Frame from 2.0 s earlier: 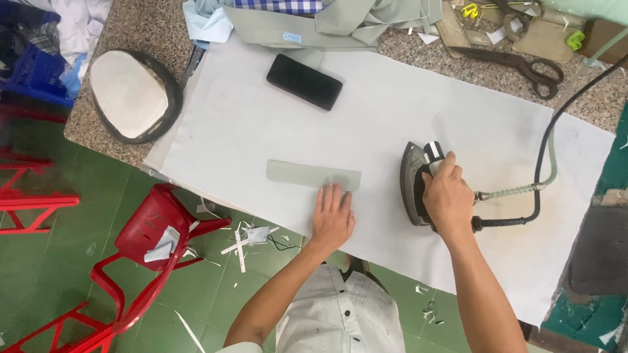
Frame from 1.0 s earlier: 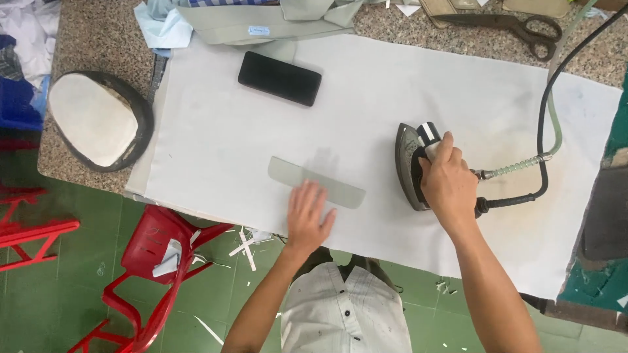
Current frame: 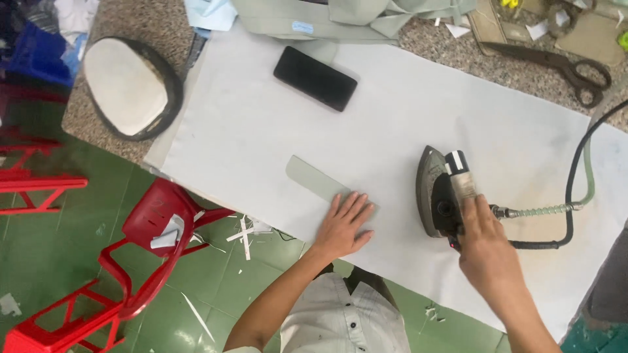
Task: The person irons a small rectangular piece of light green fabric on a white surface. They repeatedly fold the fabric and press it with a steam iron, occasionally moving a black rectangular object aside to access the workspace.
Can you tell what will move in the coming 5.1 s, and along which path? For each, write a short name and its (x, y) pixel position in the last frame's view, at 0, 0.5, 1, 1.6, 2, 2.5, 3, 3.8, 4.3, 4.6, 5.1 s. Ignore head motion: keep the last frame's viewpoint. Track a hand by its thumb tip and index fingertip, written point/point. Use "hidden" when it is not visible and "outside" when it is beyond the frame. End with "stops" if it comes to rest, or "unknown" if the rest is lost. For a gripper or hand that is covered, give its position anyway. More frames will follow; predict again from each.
steam iron: (446, 194) (364, 215) (316, 177) (285, 163) (280, 166) (307, 185) (369, 219) (449, 202) (452, 203) (452, 212) (452, 212)
black rectangular block: (315, 78) (315, 78) (315, 78) (306, 91) (209, 138) (236, 162) (289, 166) (341, 167) (316, 106) stops
light green fabric strip: (330, 188) (319, 188) hidden hidden hidden hidden hidden (330, 190) (329, 189) (330, 193) (332, 224)
left hand: (373, 231)/(373, 205) (318, 190)/(307, 167) (282, 164)/(281, 142) (309, 112)/(320, 87) (225, 148)/(211, 125) (251, 174)/(239, 150) (295, 184)/(307, 161) (344, 190)/(362, 175) (344, 208)/(348, 179) (344, 205)/(338, 199) (329, 228)/(325, 225)
right hand: (464, 238)/(470, 198) (363, 215)/(368, 185) (311, 188)/(329, 175) (277, 170)/(296, 158) (267, 167)/(279, 146) (288, 186)/(306, 180) (348, 218)/(368, 216) (441, 236)/(453, 211) (422, 229)/(445, 210) (367, 228)/(393, 207) (363, 233)/(366, 224)

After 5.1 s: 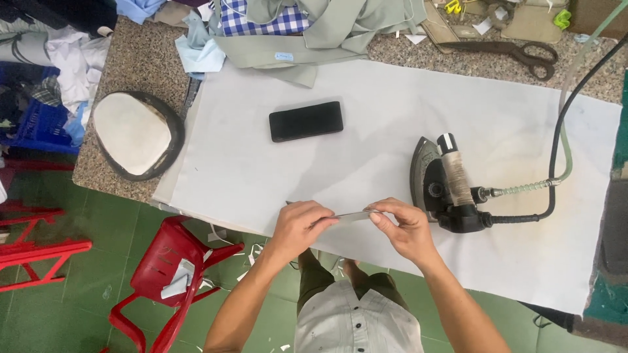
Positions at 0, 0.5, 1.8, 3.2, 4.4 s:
steam iron: (444, 186) (444, 186) (440, 179) (405, 213) (400, 138)
light green fabric strip: (339, 215) (327, 207) (316, 191) (309, 189) (224, 152)
light green fabric strip: (295, 76) (295, 76) (295, 76) (295, 76) (286, 58)
left hand: (336, 220)/(333, 219) (324, 211)/(324, 210) (328, 193)/(328, 176) (318, 207)/(318, 182) (273, 77)/(284, 61)
right hand: (369, 219)/(369, 209) (367, 219)/(365, 213) (429, 210)/(452, 188) (394, 215)/(412, 199) (399, 118)/(418, 129)

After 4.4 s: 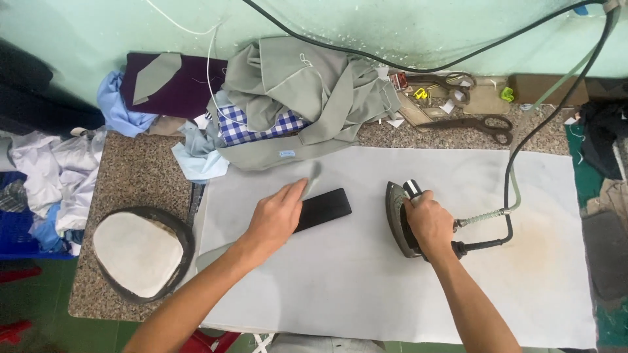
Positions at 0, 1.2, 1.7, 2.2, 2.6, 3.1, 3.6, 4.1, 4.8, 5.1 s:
steam iron: (412, 222) (463, 283) (451, 258) (451, 258) (451, 258) (444, 256) (438, 263) (405, 277) (393, 275) (393, 274)
light green fabric strip: (310, 182) (354, 271) (352, 275) (349, 276) (349, 277) (350, 279) (353, 284) (348, 284) (350, 287) (353, 289)
left hand: (298, 197)/(307, 182) (365, 286)/(343, 253) (385, 298)/(378, 254) (373, 296)/(375, 261) (376, 298)/(384, 279) (361, 298)/(378, 289) (377, 299)/(382, 293) (381, 304)/(381, 295) (365, 308)/(361, 298) (329, 235)/(325, 211)
right hand: (405, 203)/(424, 209) (447, 272)/(469, 261) (407, 295)/(405, 289) (386, 293)/(385, 291) (393, 307)/(386, 299) (459, 289)/(467, 268) (426, 260)/(434, 237) (390, 281)/(402, 262) (379, 285)/(394, 275) (377, 291)/(392, 275)

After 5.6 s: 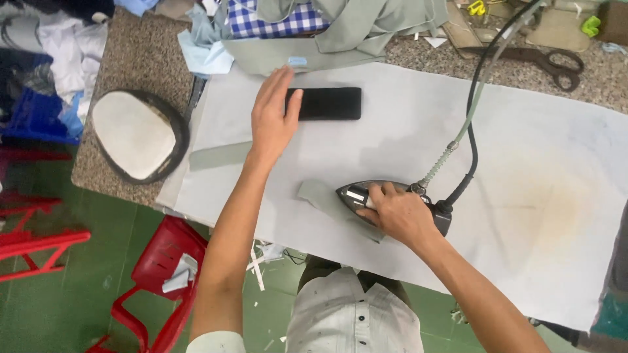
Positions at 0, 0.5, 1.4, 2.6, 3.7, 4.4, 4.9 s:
steam iron: (385, 204) (394, 222) (370, 195) (353, 183) (335, 164) (323, 168) (320, 173)
light green fabric strip: (336, 209) (324, 199) (338, 210) (333, 211) stops
left hand: (300, 92)/(292, 70) (345, 217)/(345, 196) (343, 227)/(337, 205) (337, 213)/(314, 188) (333, 201)/(308, 185) (336, 218)/(315, 203) (334, 219)/(316, 207)
right hand: (364, 214)/(377, 192) (378, 232)/(387, 221) (354, 191)/(367, 185) (335, 180)/(349, 174) (310, 165)/(326, 153) (299, 182)/(311, 163) (291, 186)/(309, 165)

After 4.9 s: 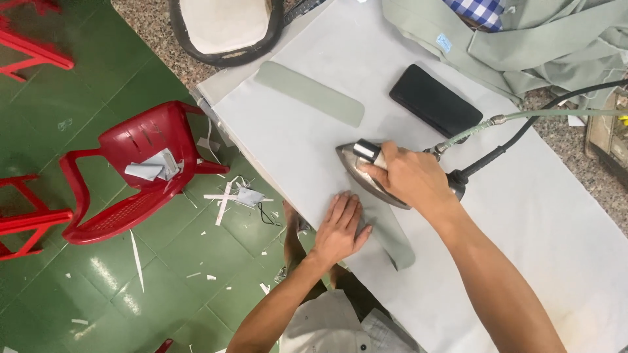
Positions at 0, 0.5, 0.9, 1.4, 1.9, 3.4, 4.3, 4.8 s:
steam iron: (391, 174) (386, 182) (393, 192) (390, 188) (387, 193) (453, 252) (517, 268) (505, 249)
black rectangular block: (436, 103) (436, 103) (436, 103) (439, 108) (317, 105) (366, 187) (415, 117) (415, 117)
light green fabric strip: (383, 221) (383, 226) (397, 247) (397, 247) (397, 247) (397, 247) (394, 231) (372, 193)
left hand: (373, 225)/(361, 202) (368, 233)/(357, 218) (383, 127)/(383, 105) (417, 119)/(449, 98) (317, 132)/(306, 100) (361, 206)/(375, 181) (381, 222)/(394, 200) (387, 166)/(400, 133)
right hand: (365, 171)/(391, 160) (360, 182)/(385, 170) (359, 187)/(380, 182) (359, 185)/(378, 182) (362, 190)/(375, 172) (433, 242)/(457, 241) (519, 257)/(554, 246) (521, 230)/(536, 235)

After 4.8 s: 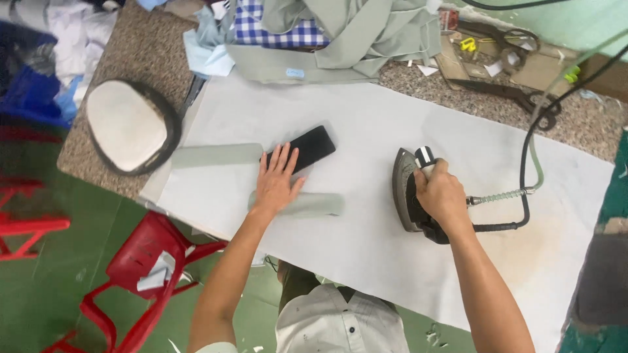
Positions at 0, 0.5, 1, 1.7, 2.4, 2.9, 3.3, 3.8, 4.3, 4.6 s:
steam iron: (420, 194) (378, 245) (379, 238) (355, 246) (353, 247) (352, 240) (357, 235) (360, 204) stops
light green fabric strip: (299, 204) (299, 204) (286, 203) stops
left hand: (304, 178)/(298, 149) (318, 199)/(335, 177) (320, 241)/(338, 213) (323, 238)/(338, 213) (321, 232)/(336, 212) (330, 224)/(337, 199) (331, 227)/(336, 201) (330, 224)/(334, 202) stops
right hand: (418, 174)/(438, 170) (382, 232)/(404, 237) (381, 224)/(403, 227) (352, 239)/(375, 242) (345, 238)/(365, 238) (343, 235)/(362, 233) (349, 227)/(369, 230) (352, 190)/(370, 196) (363, 239)/(370, 209) (351, 187)/(374, 190)

